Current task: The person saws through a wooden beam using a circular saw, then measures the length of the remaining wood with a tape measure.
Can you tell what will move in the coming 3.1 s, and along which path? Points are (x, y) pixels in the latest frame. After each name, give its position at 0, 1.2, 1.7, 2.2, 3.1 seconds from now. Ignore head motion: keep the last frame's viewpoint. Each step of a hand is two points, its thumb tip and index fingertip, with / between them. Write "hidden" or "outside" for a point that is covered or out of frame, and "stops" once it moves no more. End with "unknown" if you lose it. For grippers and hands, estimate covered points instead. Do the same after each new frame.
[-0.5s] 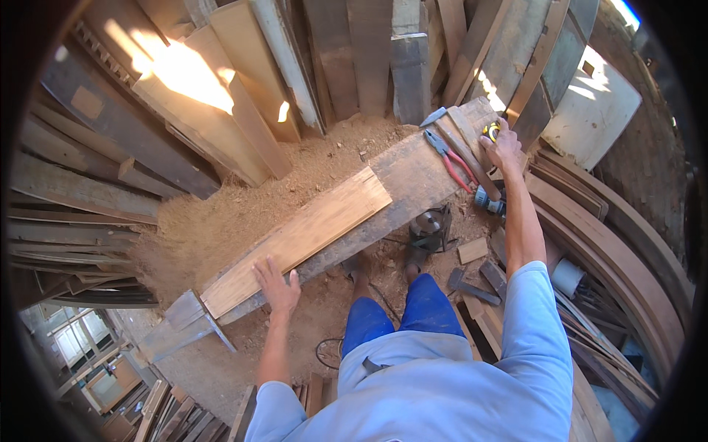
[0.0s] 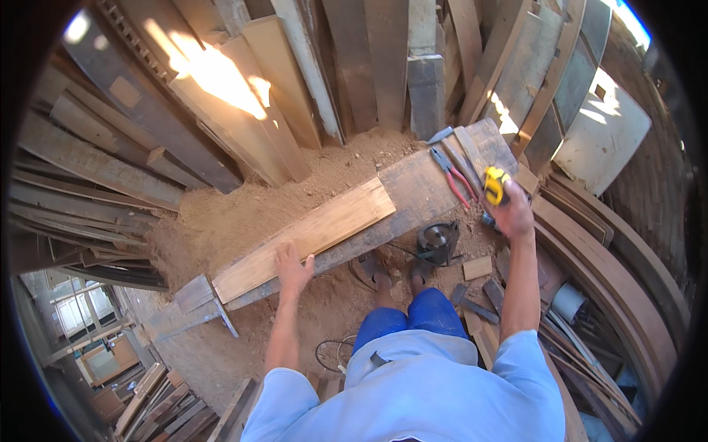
yellow and black tape measure: (497, 186) (394, 196) (410, 187) (410, 187) (395, 222)
left hand: (312, 258)/(294, 243) (225, 292)/(226, 293) (224, 288)/(225, 288) (221, 289)/(220, 289) (220, 287)/(216, 288)
right hand: (505, 181)/(491, 168) (400, 207)/(387, 190) (402, 200)/(387, 185) (401, 199)/(387, 183) (388, 227)/(375, 214)

